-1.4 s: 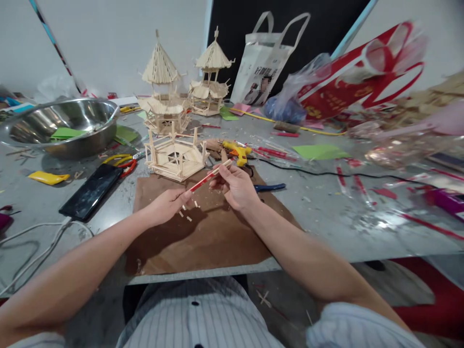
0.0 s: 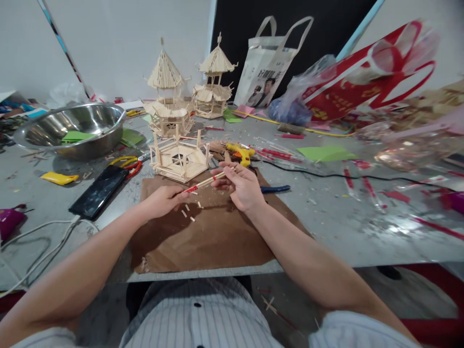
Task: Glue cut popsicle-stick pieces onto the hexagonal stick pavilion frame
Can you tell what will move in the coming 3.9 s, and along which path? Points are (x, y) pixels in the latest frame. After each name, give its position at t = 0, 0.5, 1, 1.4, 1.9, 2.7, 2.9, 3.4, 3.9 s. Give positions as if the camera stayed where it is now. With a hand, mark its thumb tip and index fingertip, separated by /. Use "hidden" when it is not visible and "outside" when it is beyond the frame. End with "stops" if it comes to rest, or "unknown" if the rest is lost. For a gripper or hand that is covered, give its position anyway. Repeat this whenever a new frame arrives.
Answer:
red-printed chopstick packet: (196, 187) (196, 187) (164, 188) (168, 184) (138, 193) stops
long wooden chopstick: (212, 179) (210, 181) (221, 167) (213, 182) (212, 183) (204, 181) (206, 180) (209, 184) (199, 171)
blue cutting pliers: (270, 189) (270, 189) (270, 189) (270, 189) (270, 189) (253, 196) (257, 189) (212, 167) (243, 171)
left hand: (189, 193)/(186, 203) (186, 195)/(181, 199) (151, 194)/(148, 197) (168, 185)/(160, 192) (195, 200)/(190, 210) (189, 194)/(187, 202) (192, 193)/(189, 201) (198, 199)/(194, 208) (191, 189)/(192, 201)
right hand: (224, 168)/(220, 167) (216, 172)/(220, 182) (265, 145)/(256, 157) (251, 152)/(242, 162) (217, 175)/(216, 178) (262, 208)/(266, 206) (270, 204)/(271, 199) (217, 187)/(215, 183) (235, 189)/(228, 186)

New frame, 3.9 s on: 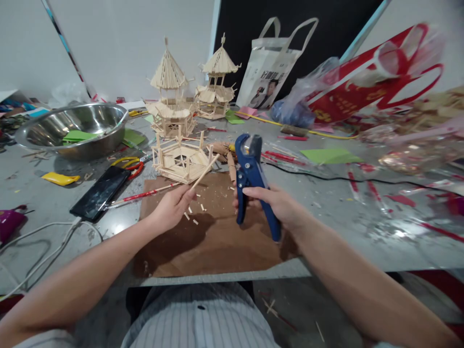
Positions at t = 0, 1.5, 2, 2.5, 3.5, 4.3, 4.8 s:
long wooden chopstick: (204, 173) (214, 184) (213, 188) (205, 198) (190, 194) stops
blue cutting pliers: (251, 174) (232, 192) (234, 199) (230, 206) (248, 202) stops
left hand: (196, 191)/(195, 203) (203, 198)/(198, 212) (201, 200)/(199, 213) (197, 206)/(197, 216) (182, 195)/(178, 196) (187, 198)/(182, 199) (187, 199)/(182, 198)
right hand: (241, 192)/(233, 188) (238, 208)/(231, 196) (237, 211)/(236, 212) (222, 214)/(233, 220) (244, 206)/(251, 194) (224, 147)/(221, 148) (220, 147)/(220, 150)

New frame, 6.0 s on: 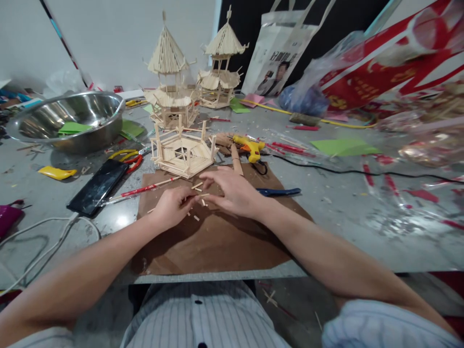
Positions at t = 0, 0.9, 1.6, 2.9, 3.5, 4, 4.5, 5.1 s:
yellow hot glue gun: (249, 146) (250, 140) (266, 130) (241, 159) (232, 166) stops
short cut wooden stick piece: (200, 196) (199, 196) (198, 191) (187, 175) stops
left hand: (197, 197)/(197, 199) (194, 198)/(194, 201) (193, 194)/(193, 198) (186, 177)/(183, 187) stops
right hand: (204, 195)/(201, 180) (249, 160)/(252, 154) (253, 153)/(258, 144) (231, 178)/(230, 167) (223, 184)/(222, 173) stops

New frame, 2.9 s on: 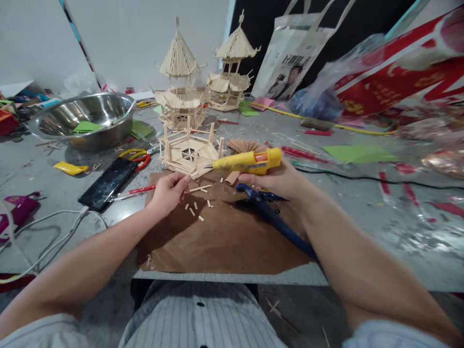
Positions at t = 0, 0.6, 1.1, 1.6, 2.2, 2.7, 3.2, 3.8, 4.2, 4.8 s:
yellow hot glue gun: (250, 160) (241, 167) (241, 168) (242, 167) (243, 166) (242, 166) (243, 166) (243, 166) (252, 154) (275, 148)
right hand: (238, 179)/(237, 168) (230, 186)/(229, 174) (229, 186)/(230, 175) (230, 184)/(230, 175) (231, 184)/(232, 173) (230, 185)/(230, 175) (230, 186)/(230, 174) (231, 187)/(231, 176) (239, 169)/(244, 164) (268, 148)/(272, 155)

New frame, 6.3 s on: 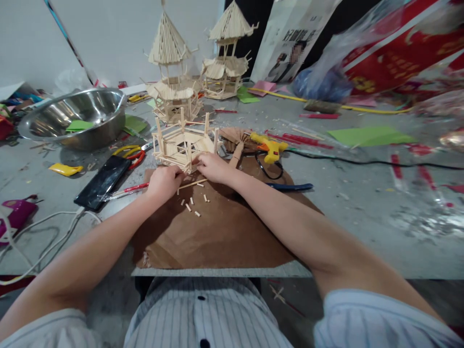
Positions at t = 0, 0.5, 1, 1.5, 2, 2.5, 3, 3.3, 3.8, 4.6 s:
right hand: (200, 166)/(190, 166) (200, 167)/(191, 167) (198, 167)/(191, 167) (199, 167)/(191, 167) (198, 168)/(191, 167) (197, 168)/(191, 168) (189, 169)/(192, 168) stops

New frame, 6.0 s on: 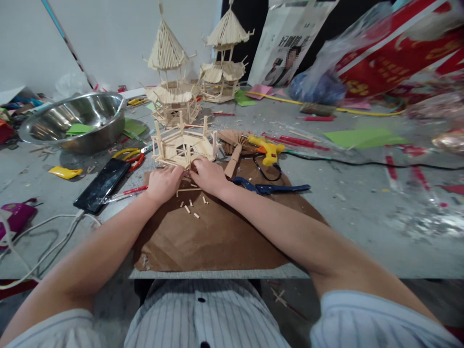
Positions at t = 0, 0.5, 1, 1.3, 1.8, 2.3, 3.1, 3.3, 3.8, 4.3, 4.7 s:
yellow hot glue gun: (268, 147) (268, 147) (268, 147) (268, 147) (268, 147) (268, 147) (268, 147) (268, 147) (268, 147) (264, 147) (274, 127)
right hand: (191, 170)/(191, 170) (191, 170)/(191, 170) (190, 171)/(191, 170) (191, 170)/(192, 170) (190, 170)/(191, 170) (190, 171)/(191, 170) (191, 170)/(191, 170) (190, 172)/(190, 169) (231, 151)/(228, 151) (262, 155)/(266, 156) (267, 144)/(269, 144)

